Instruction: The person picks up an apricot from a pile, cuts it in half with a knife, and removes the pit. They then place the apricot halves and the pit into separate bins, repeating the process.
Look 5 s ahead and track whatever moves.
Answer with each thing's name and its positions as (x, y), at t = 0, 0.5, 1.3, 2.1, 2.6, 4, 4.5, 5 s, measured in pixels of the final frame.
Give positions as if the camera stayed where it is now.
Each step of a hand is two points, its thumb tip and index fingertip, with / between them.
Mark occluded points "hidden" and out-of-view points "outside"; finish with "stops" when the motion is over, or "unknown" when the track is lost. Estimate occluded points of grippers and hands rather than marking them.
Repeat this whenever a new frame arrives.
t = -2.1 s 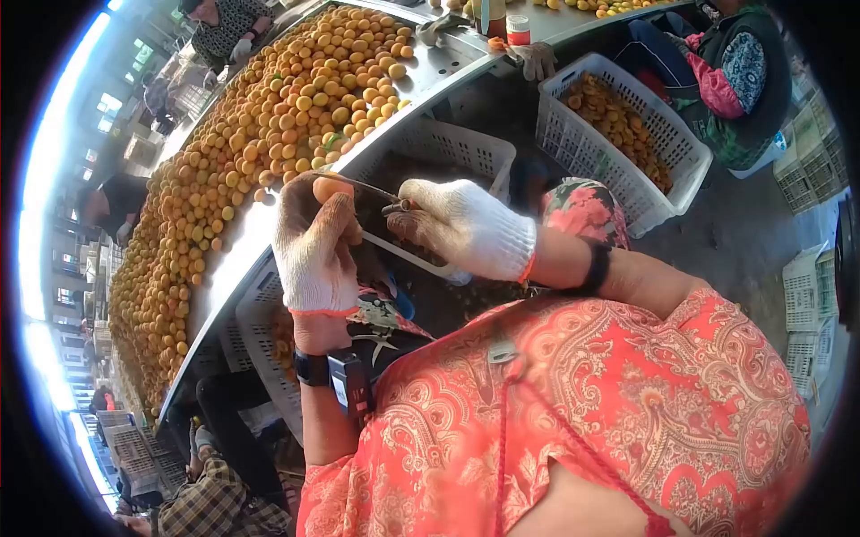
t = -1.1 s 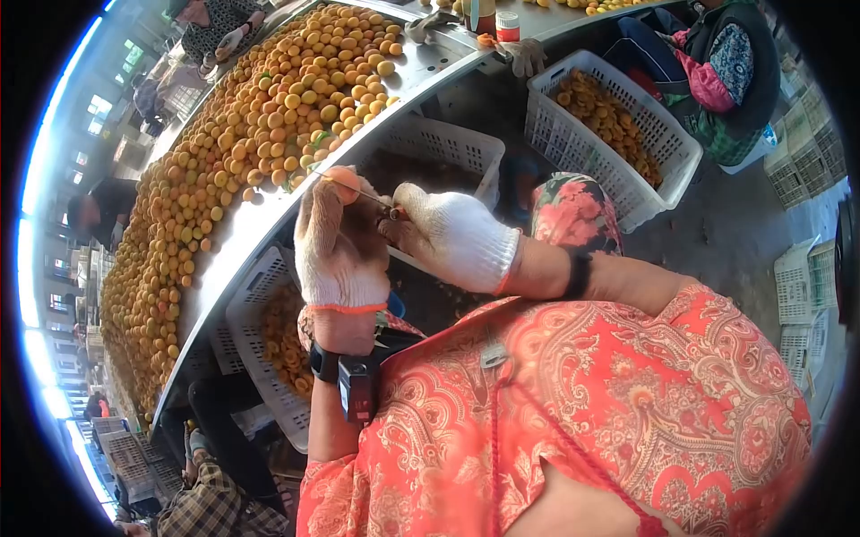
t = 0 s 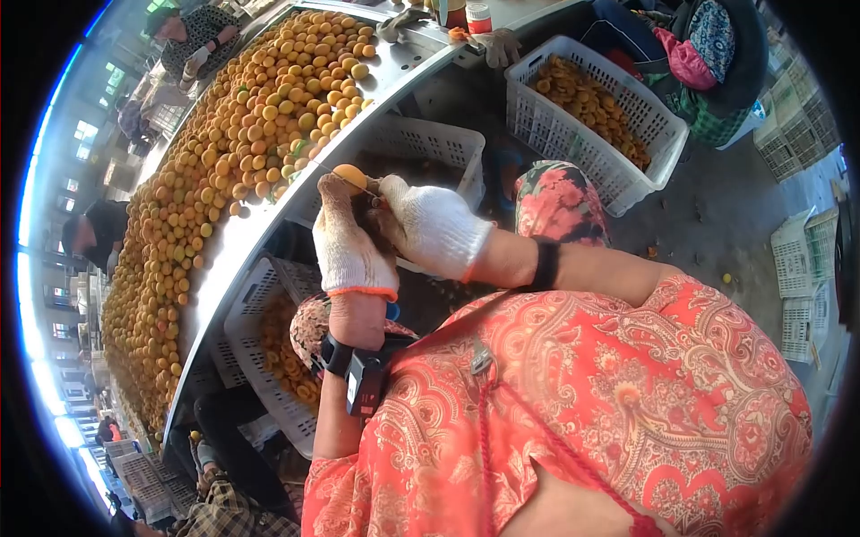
red-handled curved knife: (375, 196) (364, 150) (341, 206) (366, 173) (379, 189) (343, 246) (387, 152) (373, 154)
orange apricot: (348, 180) (342, 199) hidden (389, 247) (393, 242) hidden (365, 244) (379, 256)
left hand: (319, 178)/(352, 175) (360, 191)/(368, 166) (349, 188)/(391, 172) (334, 196)/(377, 198) (360, 198)/(387, 227) (432, 238)/(462, 211) (343, 218)/(370, 207) (370, 244)/(386, 216)
right hand: (378, 217)/(388, 199) (353, 183)/(379, 160) (354, 215)/(361, 191) (372, 200)/(389, 184) (383, 217)/(389, 200) (360, 288)/(355, 265) (364, 192)/(380, 192) (351, 201)/(383, 197)

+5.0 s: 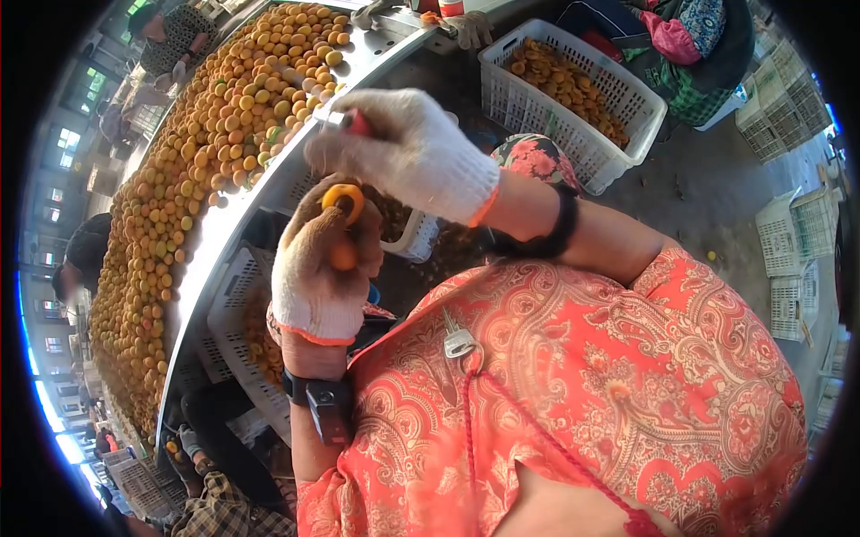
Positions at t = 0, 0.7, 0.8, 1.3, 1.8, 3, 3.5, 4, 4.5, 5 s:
red-handled curved knife: (332, 115) (396, 87) (395, 97) (407, 117) (357, 158) (383, 120) (381, 137) (364, 145) (320, 143) (292, 160)
orange apricot: (343, 219) (337, 212) (336, 212) (313, 211) hidden hidden hidden hidden hidden hidden
orange apricot: hidden hidden hidden hidden hidden hidden hidden (236, 169) (234, 216) (223, 259)
left hand: (332, 206)/(350, 181) (344, 205)/(351, 188) (342, 204)/(349, 192) (331, 211)/(335, 192) (350, 184)/(346, 175) (196, 336)/(196, 329) (231, 191)/(231, 179) (240, 172)/(238, 167) (241, 213)/(235, 202) (236, 262)/(220, 232)
right hand: (309, 159)/(343, 158) (309, 141)/(337, 129) (307, 153)/(337, 138) (298, 167)/(330, 172) (368, 77)/(366, 126) (353, 156)/(360, 156) (369, 155)/(374, 163) (364, 163)/(368, 167) (320, 162)/(323, 167) (295, 174)/(304, 186)

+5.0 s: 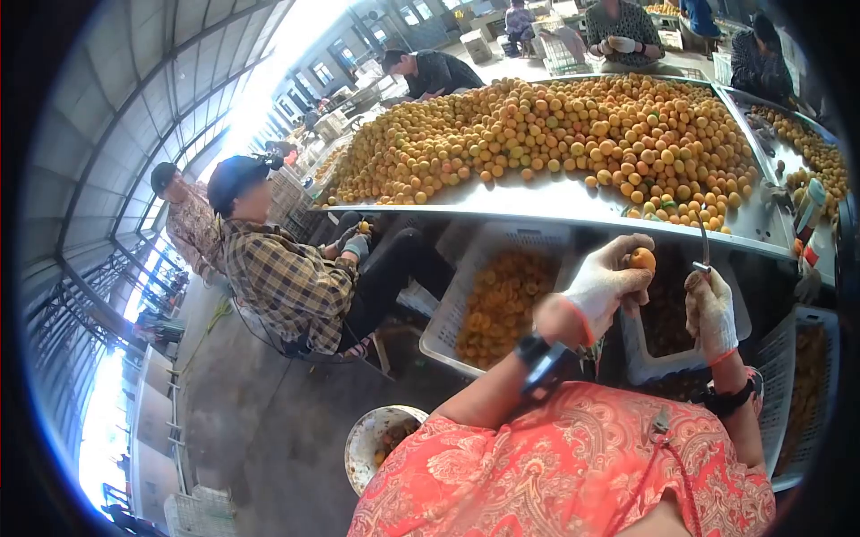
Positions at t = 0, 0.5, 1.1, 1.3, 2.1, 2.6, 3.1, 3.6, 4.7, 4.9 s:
red-handled curved knife: (703, 264) (694, 277) (657, 317) (652, 321) (665, 326) (668, 316) (681, 298) (683, 294) (689, 308) (691, 310)
orange apricot: (641, 262) (610, 274) (626, 290) (627, 288) (649, 294) (664, 284) (668, 266) (675, 271) (694, 290) (701, 294)
left hand: (651, 277)/(651, 247) (619, 291)/(623, 268) (628, 309)/(637, 272) (631, 304)/(637, 267) (650, 308)/(661, 276) (662, 291)/(673, 279) (672, 281)/(673, 249) (678, 269)/(684, 274) (690, 283)/(698, 286) (697, 286)/(706, 290)
right hand: (696, 273)/(692, 283) (687, 286)/(682, 298) (647, 342)/(657, 336) (643, 344)/(656, 339) (658, 346)/(668, 340) (661, 330)/(671, 320) (670, 313)/(671, 320) (679, 308)/(673, 312) (683, 332)/(694, 323) (683, 334)/(695, 324)

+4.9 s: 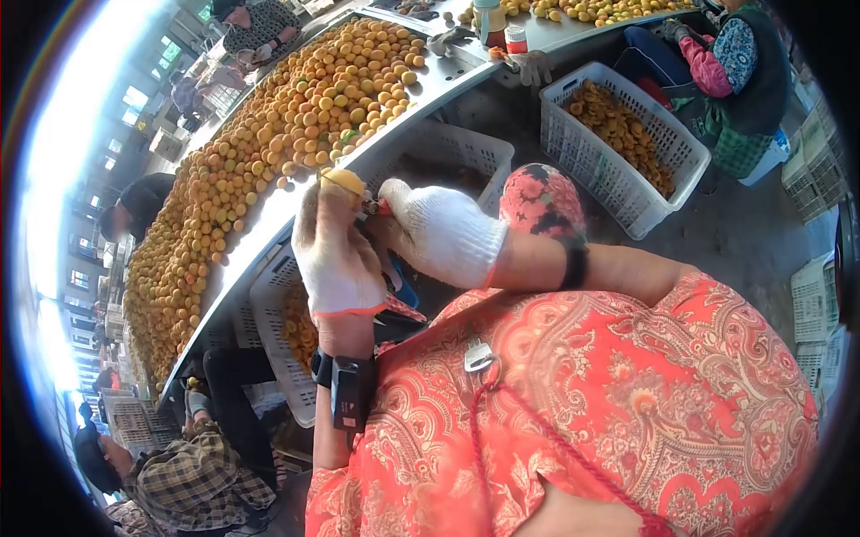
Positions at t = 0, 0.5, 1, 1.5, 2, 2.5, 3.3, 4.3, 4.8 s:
red-handled curved knife: (367, 203) (380, 178) (383, 149) (341, 161) (353, 163) (345, 177) (339, 224) (422, 72) (428, 90)
orange apricot: (343, 187) (330, 196) hidden hidden hidden hidden hidden (393, 233) (409, 243)
left hand: (327, 187)/(347, 178) (315, 186)/(336, 184) (369, 181)/(383, 170) (347, 203)/(377, 205) (332, 203)/(379, 200) (328, 206)/(382, 207) (347, 218)/(382, 254) (356, 198)/(411, 203) (381, 199)/(411, 211)
right hand: (377, 227)/(388, 206) (381, 201)/(399, 192) (377, 160)/(383, 162) (340, 173)/(356, 192) (350, 183)/(366, 192) (347, 191)/(368, 200) (339, 226)/(356, 224) (383, 81)/(396, 133) (384, 112)/(419, 152)

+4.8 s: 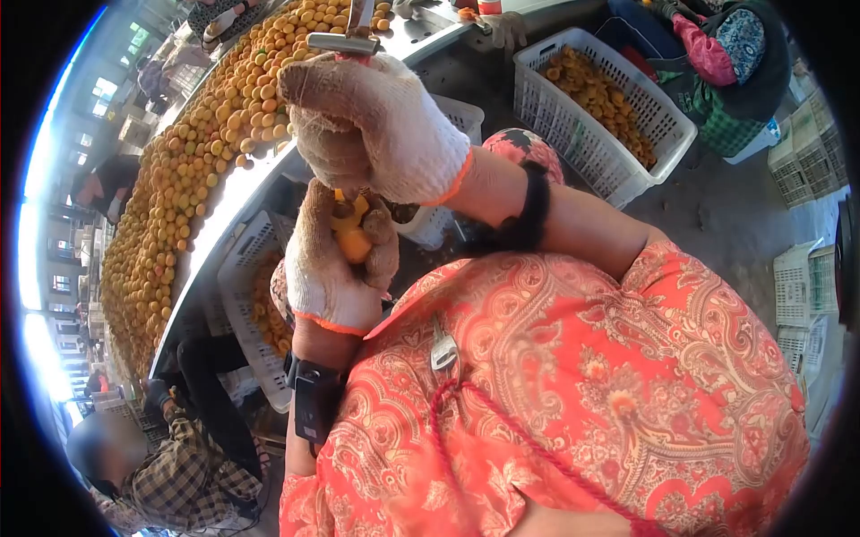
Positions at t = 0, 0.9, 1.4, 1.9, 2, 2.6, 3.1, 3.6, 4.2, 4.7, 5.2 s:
red-handled curved knife: (349, 46) (375, 34) (379, 42) (408, 33) (374, 63) (358, 120) (391, 95) (389, 101) (391, 105) (385, 92) (366, 128)
orange apricot: (352, 228) (357, 215) (358, 207) (317, 152) (308, 153) (350, 174) (228, 275) hidden hidden hidden hidden
yellow-orange apricot: hidden hidden hidden hidden hidden hidden hidden hidden hidden (298, 120) (317, 117)
left hand: (318, 181)/(353, 191) (364, 203)/(373, 189) (383, 203)/(384, 190) (302, 121)/(334, 128) (283, 123)/(328, 127) (324, 130)/(354, 135) (219, 263)/(224, 260) (260, 152)/(263, 152) (280, 135)/(274, 127) (286, 133)/(293, 109) (322, 141)/(321, 89)
right hand: (292, 80)/(342, 124) (313, 63)/(350, 107) (336, 55)/(372, 100) (377, 42)/(374, 48) (351, 84)/(350, 85) (342, 135)/(331, 134) (371, 111)/(380, 116) (383, 117)/(385, 122) (390, 119)/(391, 122) (386, 111)/(390, 116) (367, 150)/(385, 155)

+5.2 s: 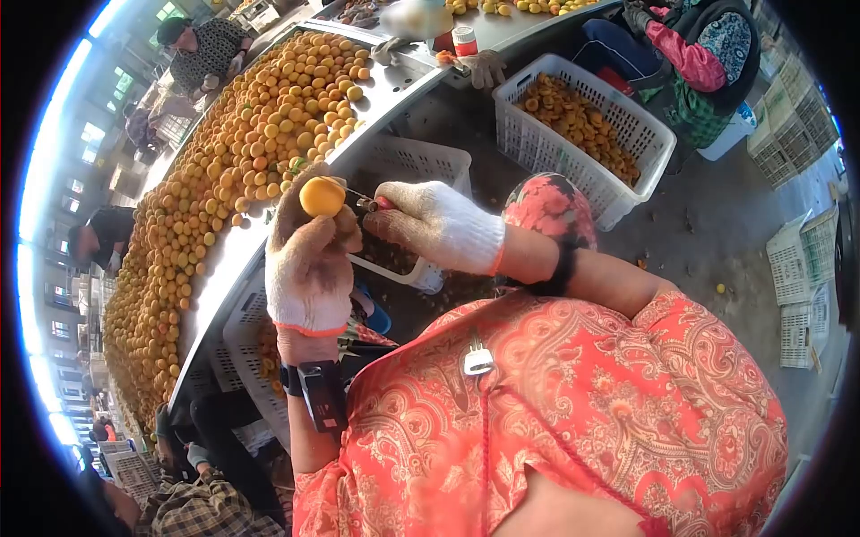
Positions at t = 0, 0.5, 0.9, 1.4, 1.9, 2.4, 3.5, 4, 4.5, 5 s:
red-handled curved knife: (368, 201) (362, 220) (357, 225) (366, 227) (364, 226) (365, 228) (370, 228) (376, 213) (378, 217) (391, 200)
yellow-orange apricot: (321, 197) (313, 213) (299, 220) (320, 218) (308, 214) (306, 214) (329, 199) (338, 188) (351, 192) (314, 202)
left hand: (330, 223)/(320, 166) (323, 225)/(311, 184) (278, 217)/(312, 193) (312, 228)/(324, 192) (316, 225)/(310, 193) (310, 221)/(305, 197) (299, 202)/(338, 177) (314, 197)/(338, 168) (320, 195)/(374, 182) (305, 200)/(330, 189)
right hand: (372, 225)/(388, 226) (366, 244)/(386, 245) (362, 254)/(382, 246) (364, 259)/(384, 248) (368, 253)/(388, 252) (367, 255)/(382, 259) (374, 248)/(386, 228) (375, 237)/(388, 221) (379, 237)/(391, 218) (384, 234)/(408, 221)

